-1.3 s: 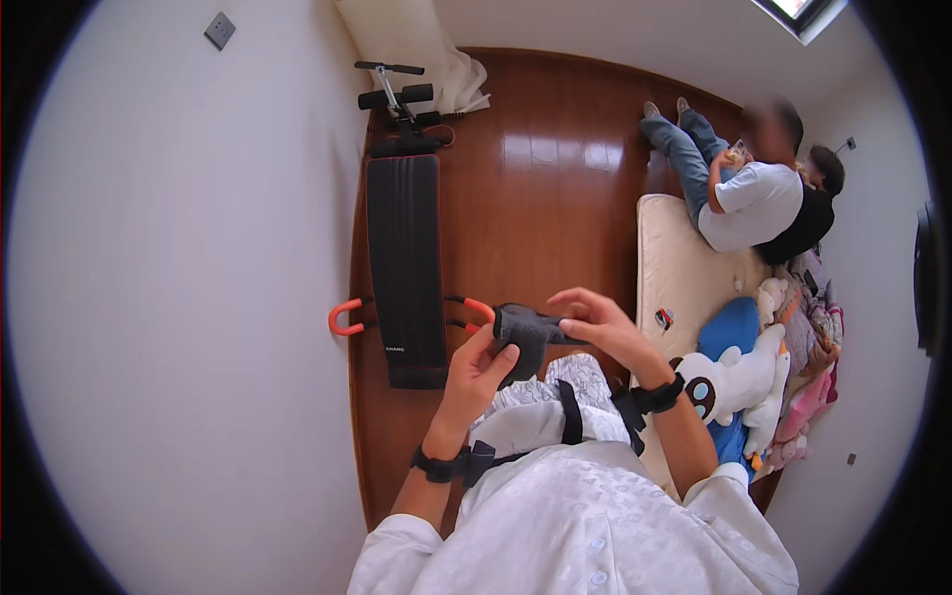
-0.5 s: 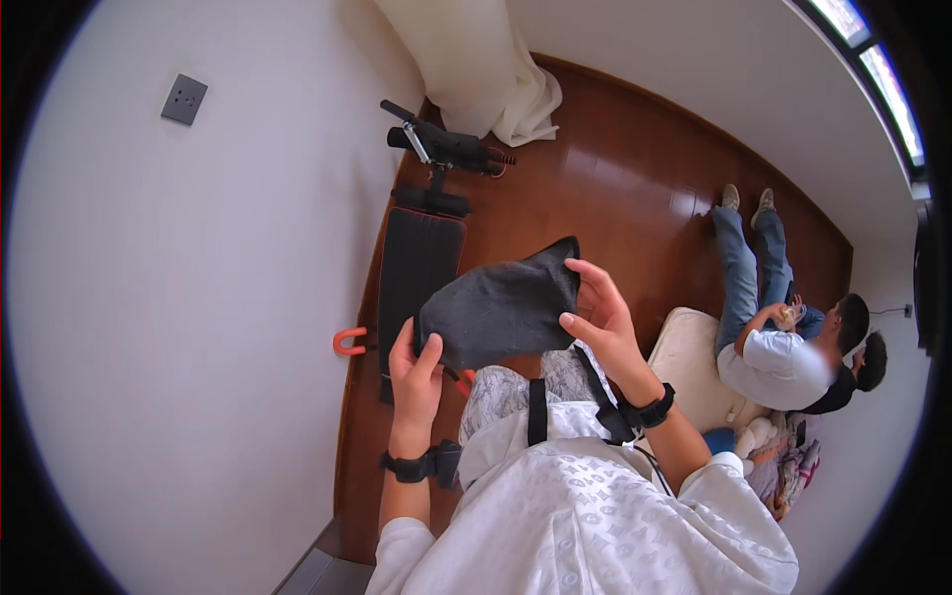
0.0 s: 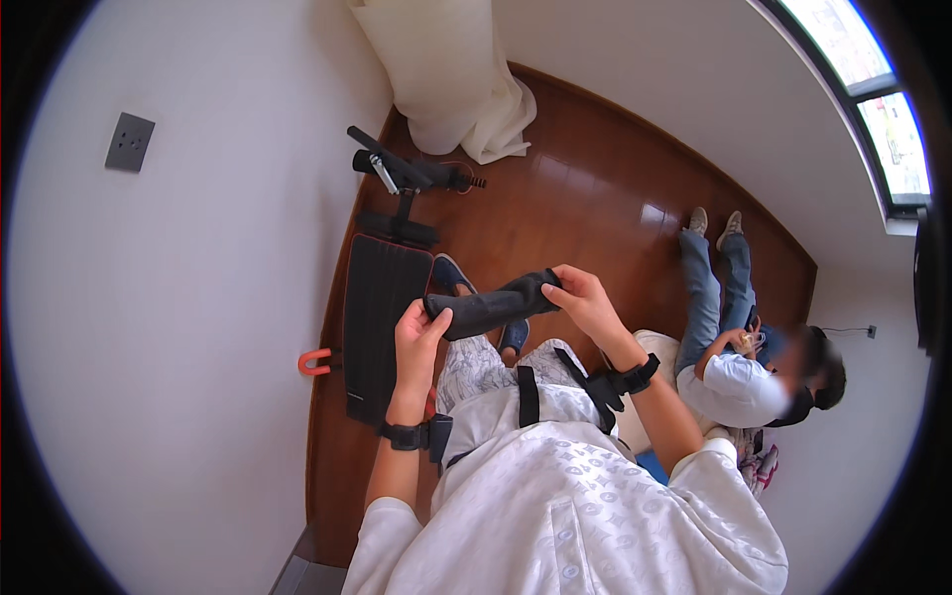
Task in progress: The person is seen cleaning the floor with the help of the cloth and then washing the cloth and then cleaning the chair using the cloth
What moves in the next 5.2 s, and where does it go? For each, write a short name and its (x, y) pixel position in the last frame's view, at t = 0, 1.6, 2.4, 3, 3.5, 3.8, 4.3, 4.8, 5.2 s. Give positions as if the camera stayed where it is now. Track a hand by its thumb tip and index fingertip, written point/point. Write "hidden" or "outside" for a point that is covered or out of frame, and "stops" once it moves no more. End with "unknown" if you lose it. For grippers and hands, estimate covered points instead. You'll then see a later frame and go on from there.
purple and dark gray cloth: (492, 306) (379, 179) (481, 160) (415, 186) (460, 175) (423, 164) (464, 211) (447, 212) (434, 213)
left hand: (450, 310)/(448, 304) (306, 187)/(316, 183) (403, 232)/(404, 230) (410, 200)/(408, 205) (417, 198)/(416, 200) (418, 191)/(418, 194) (397, 188)/(396, 192) (386, 194)/(385, 201) (399, 189)/(390, 195)
right hand: (544, 287)/(540, 280) (444, 118)/(409, 129) (505, 139)/(477, 142) (427, 200)/(414, 176) (463, 183)/(459, 171) (427, 179)/(418, 161) (461, 219)/(462, 211) (418, 187)/(414, 190) (408, 220)/(407, 221)

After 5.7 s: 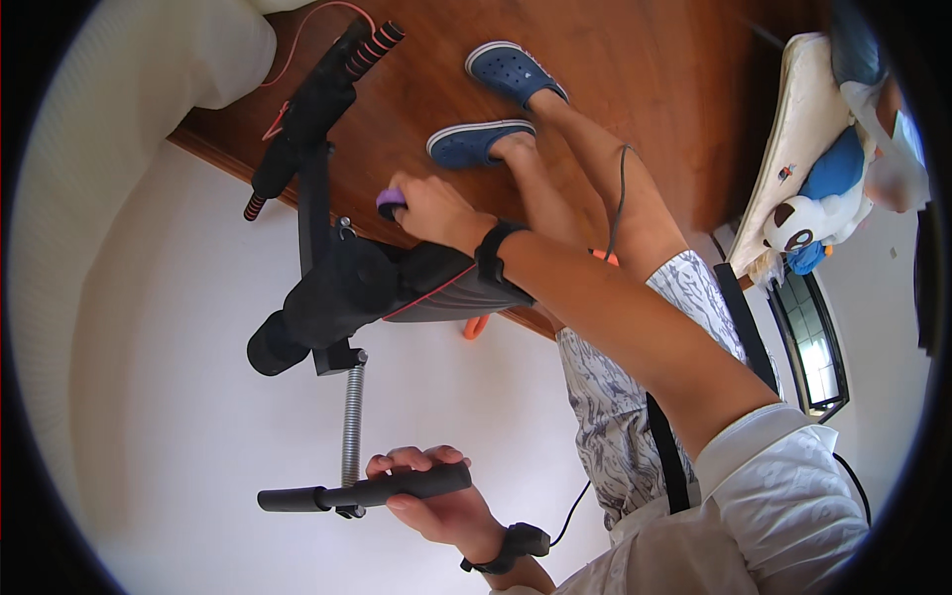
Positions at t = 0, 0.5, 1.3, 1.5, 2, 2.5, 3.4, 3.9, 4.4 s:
purple and dark gray cloth: (391, 202) (348, 169) (348, 186) (344, 180) (343, 175) (339, 171) (347, 172) (333, 189) (346, 268)
left hand: (385, 498)/(381, 461) (403, 500)/(392, 465) (403, 521)/(396, 487) (408, 524)/(398, 489) (422, 536)/(399, 499) (420, 539)/(400, 502) (416, 539)/(393, 503) (422, 529)/(393, 494) (433, 531)/(413, 495)
right hand: (401, 216)/(398, 201) (342, 155)/(339, 157) (339, 182)/(334, 178) (335, 177)/(334, 173) (330, 169)/(325, 174) (328, 150)/(315, 154) (333, 157)/(330, 154) (323, 191)/(318, 190) (381, 271)/(332, 255)

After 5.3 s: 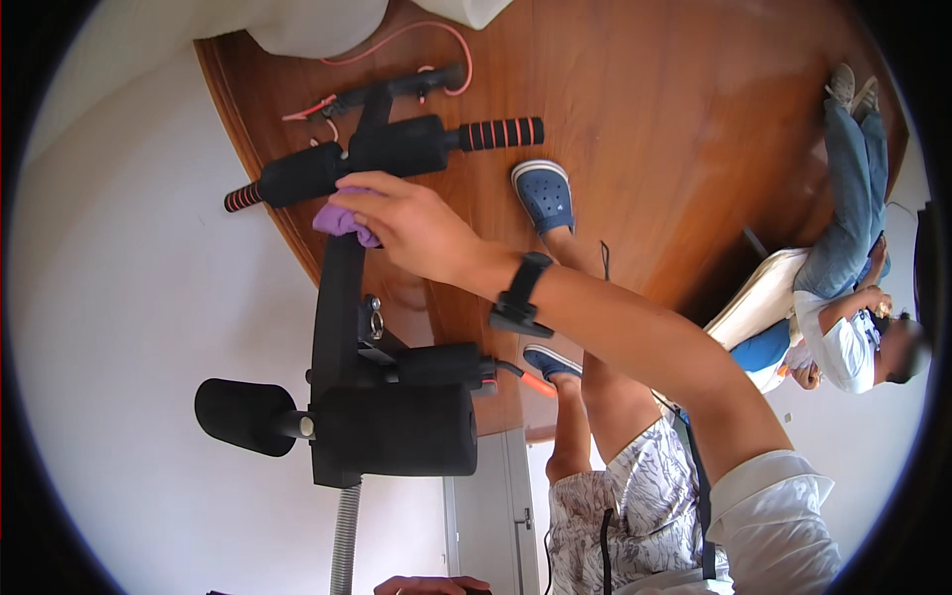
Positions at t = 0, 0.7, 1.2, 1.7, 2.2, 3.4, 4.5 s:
purple and dark gray cloth: (347, 217) (449, 130) (720, 305) (740, 351) (672, 388) (479, 471) (426, 478)
left hand: outside/(406, 577) outside/(407, 569) (491, 511)/(472, 478) (542, 476)/(541, 471) (628, 440)/(625, 435) (579, 476)/(578, 472) (539, 482)/(538, 480)
right hand: (367, 215)/(340, 191) (484, 149)/(442, 131) (710, 299)/(712, 296) (745, 351)/(739, 338) (675, 397)/(668, 376) (476, 473)/(476, 466) (427, 479)/(428, 475)

